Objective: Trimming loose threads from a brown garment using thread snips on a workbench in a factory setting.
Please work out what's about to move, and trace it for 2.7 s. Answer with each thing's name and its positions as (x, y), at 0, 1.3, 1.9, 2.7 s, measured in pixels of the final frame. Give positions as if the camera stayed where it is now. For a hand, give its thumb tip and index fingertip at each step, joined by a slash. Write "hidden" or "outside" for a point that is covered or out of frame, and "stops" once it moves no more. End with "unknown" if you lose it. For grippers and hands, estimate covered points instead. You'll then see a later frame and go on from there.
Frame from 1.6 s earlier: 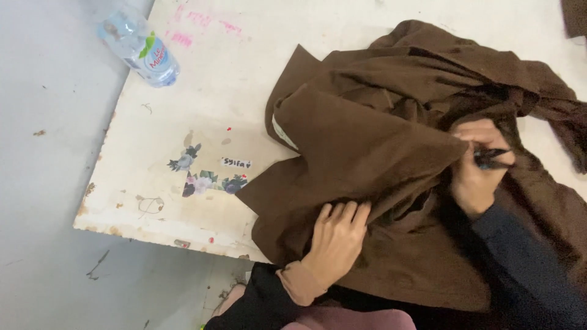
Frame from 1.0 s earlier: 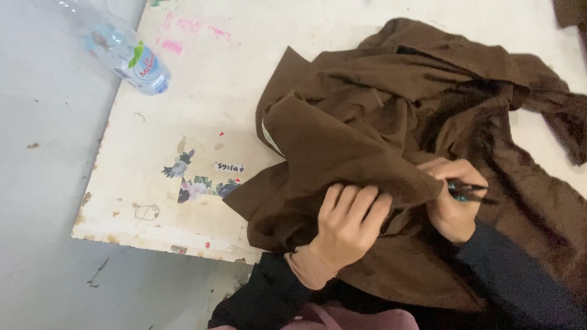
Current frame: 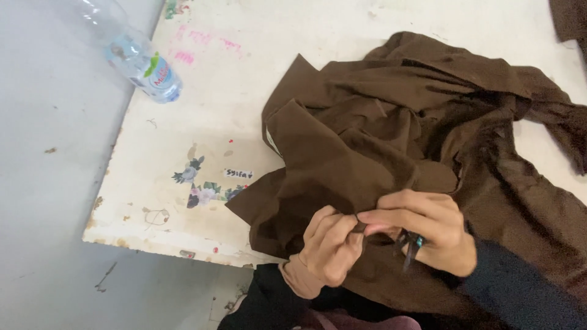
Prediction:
brown button-up shirt: (404, 165) (419, 165) (419, 167) (403, 171)
black and teal thread snips: (411, 247) (524, 165) (520, 164) (583, 162)
left hand: (353, 227)/(345, 248) (345, 224)/(324, 207) (347, 241)/(350, 247) (204, 221)/(171, 222)
right hand: (375, 231)/(365, 217) (502, 152)/(504, 134) (497, 133)/(492, 138) (555, 131)/(553, 131)

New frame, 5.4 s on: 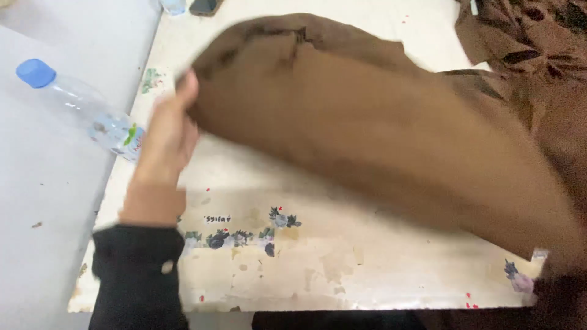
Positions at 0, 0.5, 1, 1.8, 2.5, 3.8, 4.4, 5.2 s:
brown button-up shirt: (385, 128) (371, 178) (330, 172) (349, 194) (360, 200) (323, 193) (328, 201) (346, 199)
black and teal thread snips: hidden (436, 185) (330, 152) (329, 293) (328, 301) (307, 213) (292, 200) (394, 192)
left hand: (195, 77)/(200, 67) (276, 165)/(260, 138) (219, 148)/(221, 139) (268, 177)/(247, 137) (217, 180)/(220, 158) (272, 206)/(277, 219) (253, 205)/(235, 206) (237, 221)/(250, 217)

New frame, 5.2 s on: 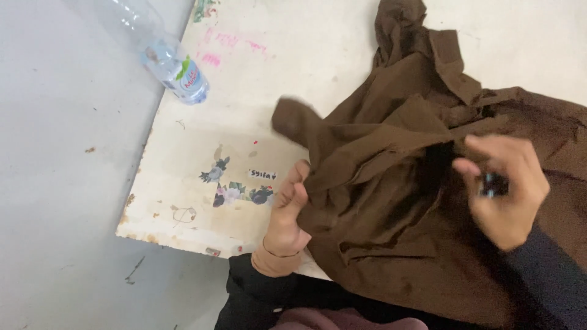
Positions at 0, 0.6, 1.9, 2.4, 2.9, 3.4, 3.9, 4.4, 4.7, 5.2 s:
brown button-up shirt: (431, 183) (444, 191) hidden hidden (460, 214) (432, 206) (440, 202) (439, 200) (450, 200) (446, 199)
black and teal thread snips: (491, 184) (460, 286) hidden hidden outside (432, 158) (515, 139) (563, 130) (520, 147) (481, 152)
left hand: (299, 184)/(312, 182) (311, 185)/(323, 163) (296, 169)/(254, 131) (238, 270)/(225, 262) (364, 215)/(368, 191) (385, 166)/(375, 158) (353, 149)/(349, 156) (341, 158)/(338, 171) (378, 180)/(351, 181) (385, 182)/(378, 168)
right hand: (455, 159)/(467, 146) (431, 277)/(402, 271) unknown

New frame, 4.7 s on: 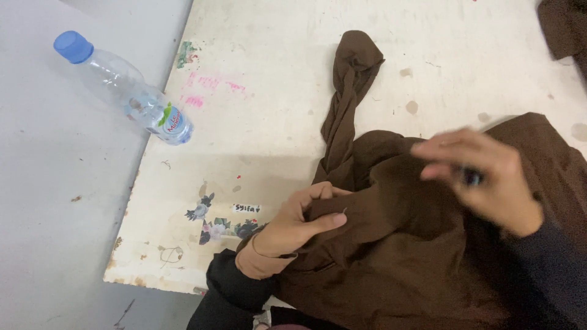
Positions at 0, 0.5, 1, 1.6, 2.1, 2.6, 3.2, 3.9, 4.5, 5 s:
brown button-up shirt: (408, 234) (406, 232) (406, 237) (494, 247) (481, 247) (454, 238) (444, 238) (477, 244) (502, 250) (496, 249)
black and teal thread snips: (471, 176) (433, 185) (481, 166) (532, 228) outside (540, 181) (534, 187) (571, 212) (543, 193) (506, 185)
left hand: (345, 216)/(320, 218) (351, 218)/(345, 204) (340, 205)/(339, 181) (464, 173)/(468, 134) (441, 166)/(441, 116) (430, 192)/(428, 171) (486, 221)/(470, 166) (457, 178)/(474, 183) (442, 160)/(452, 177) (448, 165)/(467, 170)
right hand: (423, 172)/(417, 152) (407, 190)/(383, 183) (444, 171)/(440, 174) (481, 193)/(493, 177) (576, 196)/(566, 225) (484, 181)/(520, 198) (482, 189)/(475, 185) (497, 184)/(503, 171) (512, 205)/(530, 168) (499, 187)/(509, 180)

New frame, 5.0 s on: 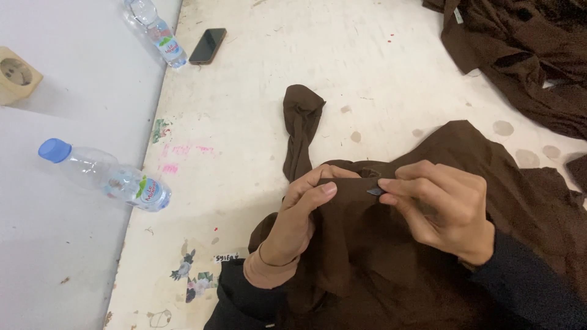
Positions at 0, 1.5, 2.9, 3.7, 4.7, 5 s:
brown button-up shirt: (390, 243) (363, 224) (388, 234) (270, 137) (275, 140) (267, 141)
black and teal thread snips: (385, 191) (516, 126) (458, 178) outside (437, 196) (492, 175)
left hand: (335, 185)/(357, 185) (192, 141)/(176, 178) (278, 265)/(257, 209) (162, 178)/(165, 155) (381, 198)/(398, 178) (373, 192)/(370, 204)
right hand: (382, 193)/(386, 186) (480, 139)/(481, 138) (427, 194)/(424, 168) outside/(565, 140) (398, 208)/(391, 195) (438, 165)/(444, 170)

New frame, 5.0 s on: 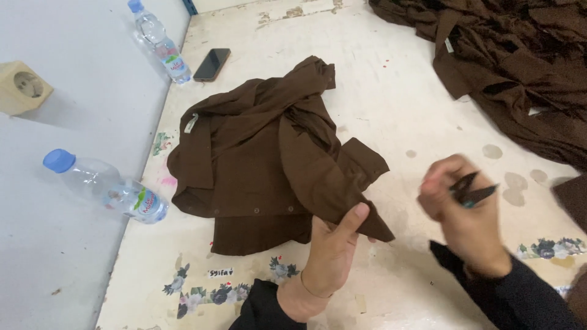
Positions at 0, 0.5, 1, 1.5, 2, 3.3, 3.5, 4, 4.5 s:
brown button-up shirt: (266, 156) (265, 163) (266, 158) (270, 158) (265, 159) (283, 164) (296, 166) (298, 164) (285, 170)
black and teal thread snips: (471, 192) (437, 216) (413, 230) (437, 221) (418, 216) (528, 257) (525, 279) (419, 248) (411, 239)
left hand: (364, 206)/(361, 218) (364, 214)/(356, 236) (346, 214)/(370, 183) (384, 223)/(381, 207) (356, 215)/(349, 205) (367, 226)/(365, 217) (367, 233)/(364, 252) (370, 247)/(362, 256) (359, 247)/(355, 255)
right hand: (424, 183)/(429, 187) (403, 207)/(400, 222) (377, 233)/(367, 231) (401, 208)/(399, 218) (401, 225)/(417, 200) (486, 235)/(502, 221) (489, 260)/(500, 249) (395, 254)/(388, 233) (403, 249)/(396, 230)

